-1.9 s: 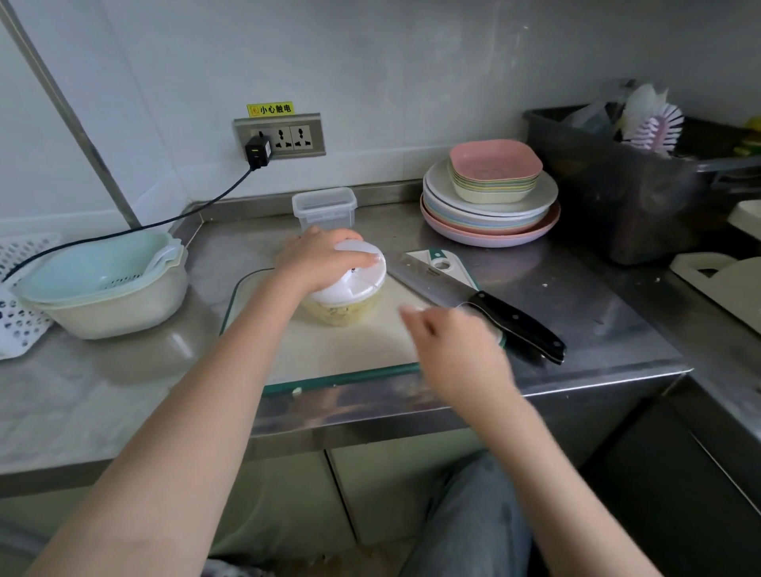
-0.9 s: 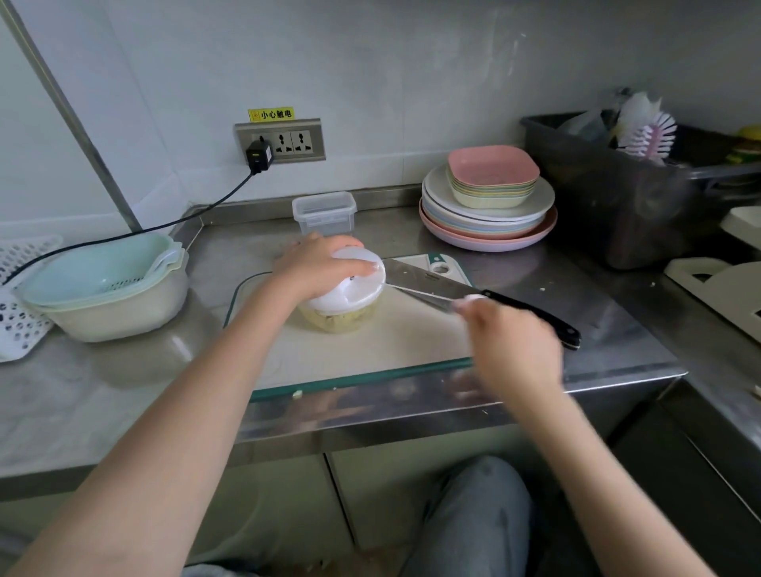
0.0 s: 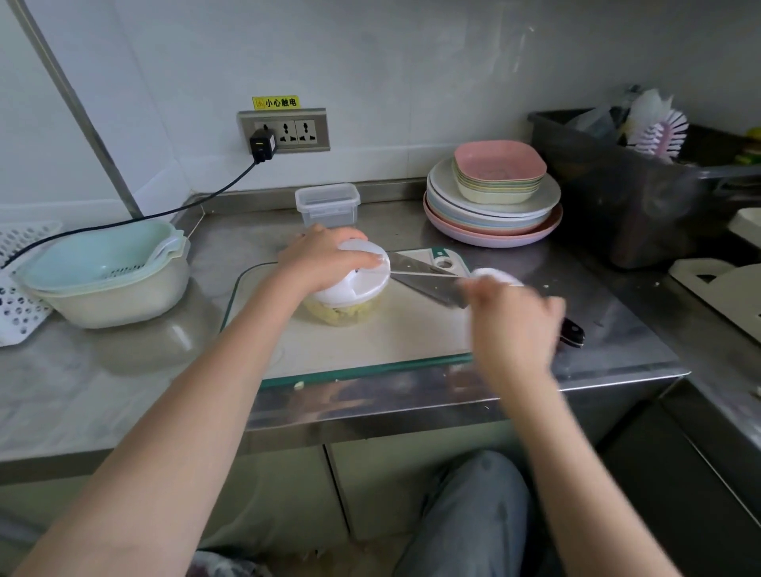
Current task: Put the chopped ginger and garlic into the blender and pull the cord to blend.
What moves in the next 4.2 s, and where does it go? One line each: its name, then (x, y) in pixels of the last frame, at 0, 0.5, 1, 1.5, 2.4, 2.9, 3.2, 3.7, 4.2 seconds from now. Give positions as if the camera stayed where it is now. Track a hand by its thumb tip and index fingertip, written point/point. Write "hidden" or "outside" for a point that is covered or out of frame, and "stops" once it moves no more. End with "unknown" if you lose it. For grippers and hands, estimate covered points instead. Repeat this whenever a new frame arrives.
left hand: (381, 256)/(370, 239) (381, 256)/(372, 240) (383, 257)/(369, 241) (384, 255)/(372, 241) (343, 227)/(342, 223) (323, 238)/(330, 232) (344, 233)/(357, 232) stops
right hand: (469, 285)/(468, 294) (388, 309)/(396, 320) (513, 278)/(509, 293) (434, 299)/(431, 316) (368, 244)/(367, 276) (353, 249)/(350, 274) (360, 266)/(377, 289) (435, 269)/(466, 305) (567, 230)/(583, 273)

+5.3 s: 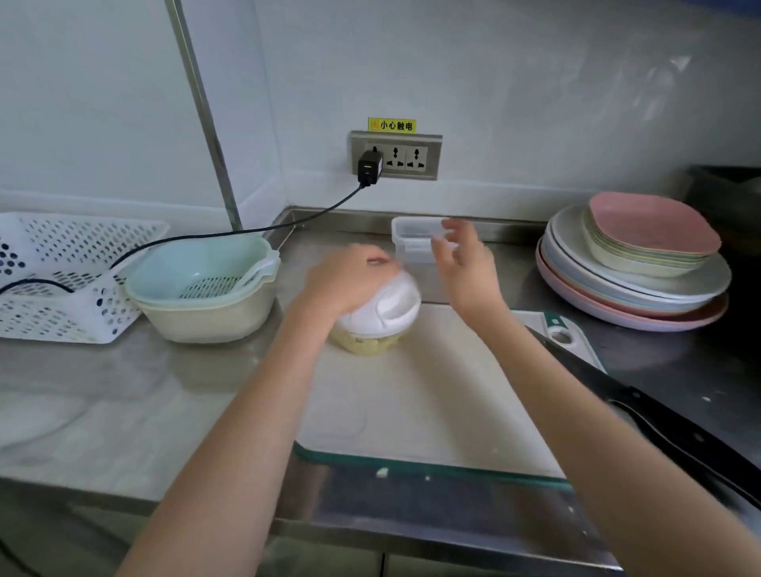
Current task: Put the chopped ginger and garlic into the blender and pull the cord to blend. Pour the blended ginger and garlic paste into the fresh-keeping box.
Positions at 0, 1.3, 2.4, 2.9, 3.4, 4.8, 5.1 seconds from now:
white pull-cord chopper lid: (378, 301) (383, 302) (383, 302) (383, 302) (368, 298) (424, 245) (429, 244)
clear round chopper bowl: (367, 338) (377, 345) (377, 345) (377, 345) (370, 337) (347, 295) (320, 278)
clear plastic box with hinged lid: (420, 239) (478, 366) (500, 360) (487, 359) hidden (459, 372) (459, 372)
chopper blade with white shaft: hidden hidden hidden hidden hidden (348, 299) (318, 284)
left hand: (404, 260)/(400, 268) (501, 411)/(463, 300) (494, 414)/(466, 291) (499, 416)/(446, 304) (391, 362)/(323, 291) (385, 340)/(296, 245) (363, 312)/(274, 249)
right hand: (437, 236)/(445, 221) (486, 366)/(501, 354) (537, 272)/(538, 287) (533, 313)/(545, 290) (350, 325)/(373, 237) (445, 209)/(408, 223) (452, 206)/(412, 220)

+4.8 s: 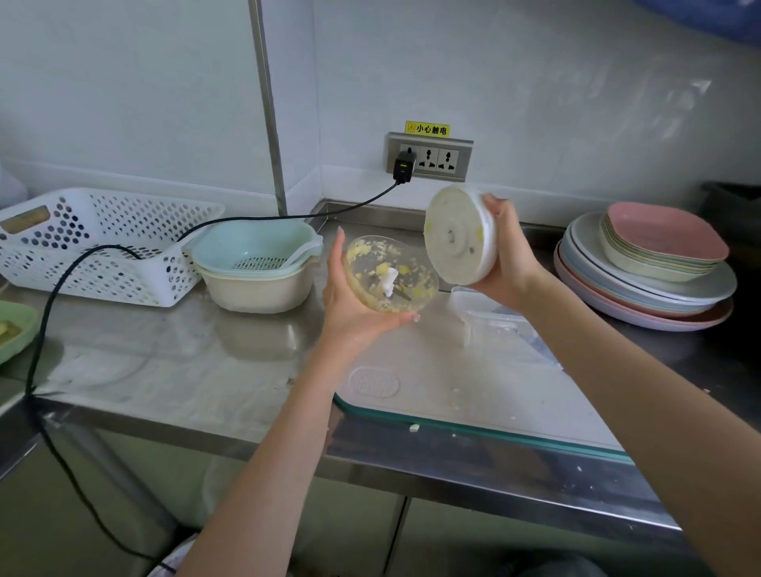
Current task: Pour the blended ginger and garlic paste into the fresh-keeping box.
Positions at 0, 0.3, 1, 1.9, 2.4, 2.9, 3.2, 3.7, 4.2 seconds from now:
white pull-cord chopper lid: (459, 236) (463, 235) (409, 303) (405, 313) stops
clear round chopper bowl: (389, 275) (365, 258) (361, 250) (339, 248) (348, 248) (354, 248) (365, 253) (368, 245) (324, 260)
clear plastic box with hinged lid: (502, 333) (502, 333) (502, 333) (502, 333) (502, 333) (502, 333) (502, 333) (510, 328) (535, 373)
chopper blade with white shaft: (388, 280) (362, 264) (359, 258) (419, 277) (405, 288) (409, 303) stops
left hand: (421, 316)/(347, 228) (402, 290)/(327, 231) (398, 286)/(318, 230) (385, 276)/(294, 229) (390, 279)/(303, 227) (398, 280)/(310, 228) (403, 291)/(327, 232) (410, 284)/(326, 231) (365, 290)/(278, 239)
right hand: (481, 204)/(445, 216) (486, 202)/(447, 214) (434, 273)/(424, 269) (425, 264)/(419, 263) (398, 277)/(399, 272) (424, 239)/(417, 244) (500, 274)/(490, 266) (496, 322)/(524, 345) (491, 274)/(508, 299)

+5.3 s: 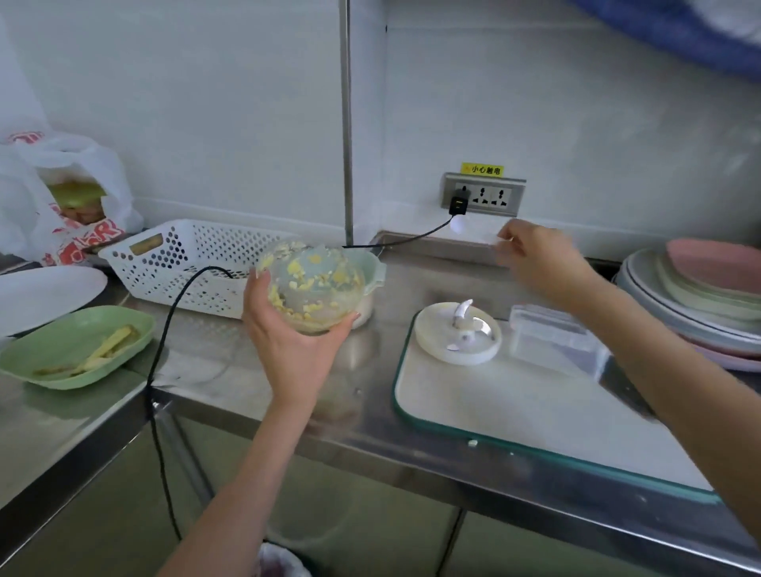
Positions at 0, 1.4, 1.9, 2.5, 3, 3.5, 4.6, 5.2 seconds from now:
clear round chopper bowl: (309, 285) (600, 317) (594, 315) (600, 313) (605, 318) (606, 324) (612, 321) (620, 332)
small white plastic spoon: (478, 233) (608, 314) (609, 317) (613, 351) (601, 341) (648, 307) (611, 358) (648, 371)
left hand: (357, 311)/(269, 268) (605, 372)/(583, 283) (597, 372)/(578, 286) (605, 368)/(582, 290) (591, 313)/(562, 266) (610, 346)/(565, 284) (614, 336)/(575, 270) (635, 362)/(577, 274)
right hand: (499, 240)/(499, 246) (680, 380)/(655, 360) (664, 357)/(678, 356) (605, 351)/(591, 342) (607, 353)/(598, 334) (643, 316)/(633, 300) (612, 355)/(599, 338) (664, 384)/(646, 373)

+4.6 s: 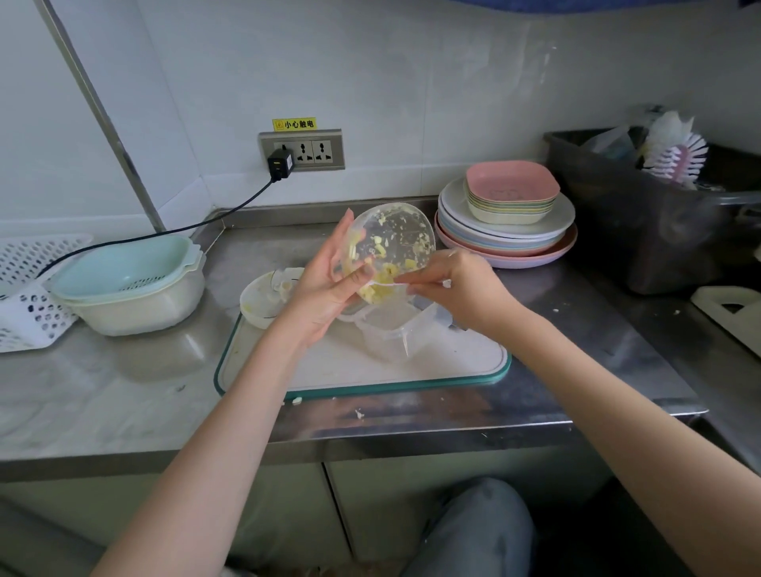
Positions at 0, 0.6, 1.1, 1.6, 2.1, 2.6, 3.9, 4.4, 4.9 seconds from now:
clear round chopper bowl: (388, 251) (395, 260) (394, 277) (390, 272) (387, 266) (389, 263) (383, 249) stops
small white plastic spoon: (390, 285) (425, 288) (430, 291) (415, 273) (420, 260) (433, 248) (388, 270) (401, 250) (398, 282)
left hand: (379, 266)/(357, 211) (399, 284)/(359, 214) (387, 305)/(369, 236) (386, 303)/(367, 234) (390, 296)/(364, 228) (394, 291)/(364, 224) (380, 270)/(348, 230) (401, 270)/(363, 224) (392, 273)/(361, 228)
right hand: (403, 282)/(391, 269) (447, 296)/(436, 290) (435, 294)/(439, 296) (422, 272)/(421, 269) (449, 297)/(446, 288) (477, 313)/(462, 285) (402, 274)/(386, 263) (425, 251)/(415, 258) (416, 284)/(405, 280)

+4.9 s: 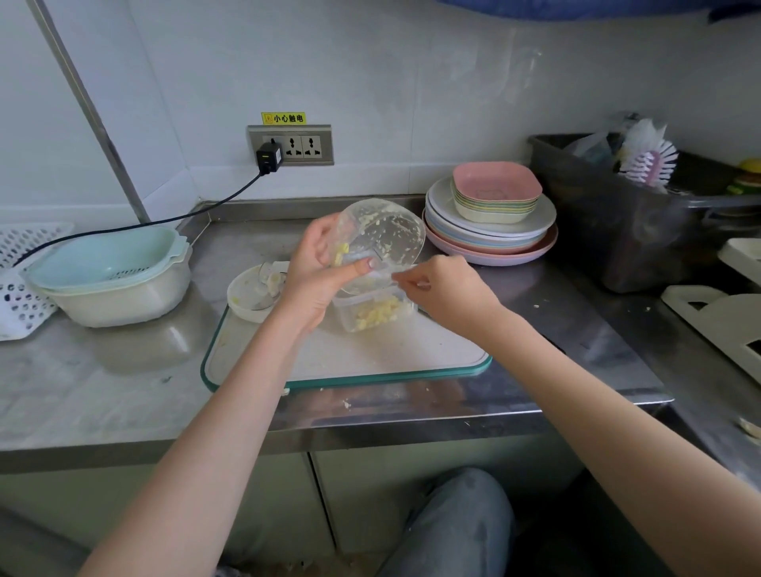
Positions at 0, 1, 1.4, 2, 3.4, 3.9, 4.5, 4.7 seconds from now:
clear round chopper bowl: (376, 244) (377, 248) (366, 235) (384, 238) (383, 243) (378, 235) (383, 231) (379, 226)
small white plastic spoon: (386, 276) (402, 267) (396, 291) (400, 288) (398, 261) (376, 264) (397, 216) (404, 203)
left hand: (380, 266)/(351, 222) (369, 209)/(358, 217) (336, 198)/(345, 201) (364, 247)/(360, 223) (361, 290)/(350, 232) (355, 263)/(340, 224) (361, 255)/(353, 230) (358, 245)/(351, 233)
right hand: (403, 278)/(393, 274) (413, 275)/(420, 287) (407, 300)/(420, 303) (408, 304)/(421, 302) (414, 267)/(396, 254) (396, 270)/(379, 262) (409, 229)/(396, 209) (432, 235)/(413, 206)

